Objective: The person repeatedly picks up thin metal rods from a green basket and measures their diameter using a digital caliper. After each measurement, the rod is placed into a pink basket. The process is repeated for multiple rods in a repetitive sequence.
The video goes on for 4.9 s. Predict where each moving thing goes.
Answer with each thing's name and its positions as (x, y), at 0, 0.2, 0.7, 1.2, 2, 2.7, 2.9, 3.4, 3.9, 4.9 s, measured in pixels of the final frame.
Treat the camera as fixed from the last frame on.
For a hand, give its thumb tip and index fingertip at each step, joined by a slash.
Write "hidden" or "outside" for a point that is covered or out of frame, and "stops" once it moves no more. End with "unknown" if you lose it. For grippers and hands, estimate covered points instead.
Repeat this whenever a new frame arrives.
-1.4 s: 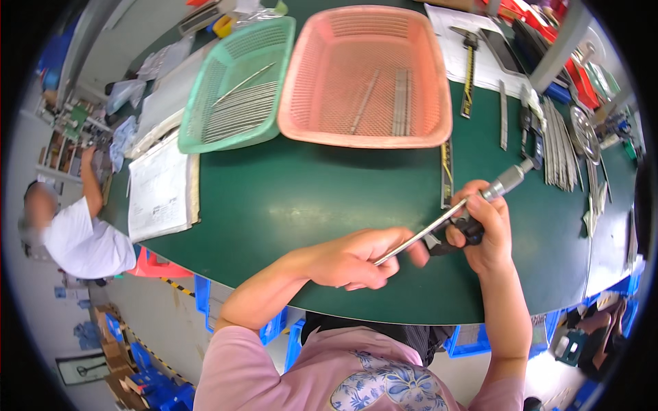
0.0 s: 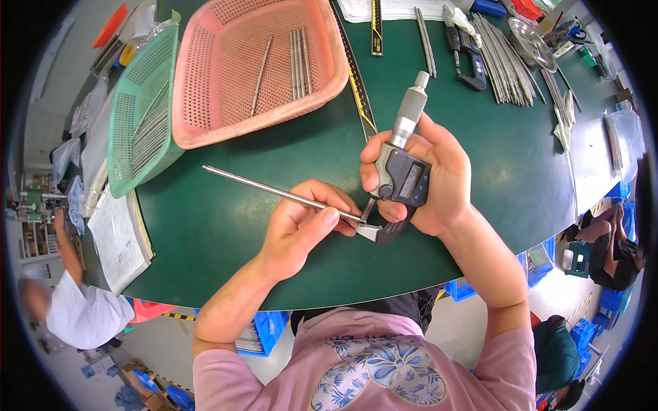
thin metal rod: (284, 194) (284, 195) (286, 193) (280, 201) (281, 197) (285, 195) (283, 200) (286, 203) (219, 111) (167, 107)
left hand: (335, 211)/(344, 209) (332, 212)/(344, 211) (342, 217)/(339, 210) (342, 224)/(338, 211) (347, 225)/(339, 210) (345, 219)/(338, 210) (345, 223)/(336, 211) (347, 230)/(338, 214) (242, 178)/(242, 148) (153, 114)/(160, 104)
right hand: (426, 110)/(372, 155) (428, 108)/(372, 159) (423, 108)/(367, 163) (422, 110)/(363, 161) (421, 109)/(364, 159) (424, 107)/(366, 163) (419, 109)/(364, 162) (422, 110)/(370, 165) (432, 108)/(378, 146) (422, 115)/(378, 141)

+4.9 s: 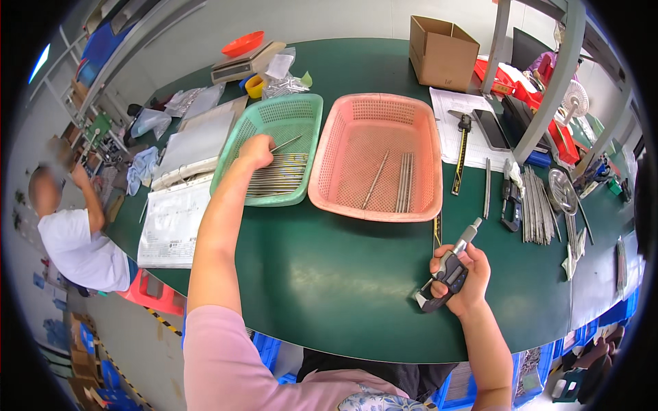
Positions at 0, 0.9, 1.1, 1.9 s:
digital micrometer: (450, 270) (446, 265) (431, 255) (447, 260)
thin metal rod: (375, 180) hidden hidden (391, 237)
left hand: (265, 153)/(272, 148) (314, 142)/(318, 136) (360, 177)/(350, 184) (387, 237)/(392, 235)
right hand: (473, 243)/(441, 254) (456, 244)/(427, 250) (442, 234)/(418, 242) (474, 231)/(437, 243)

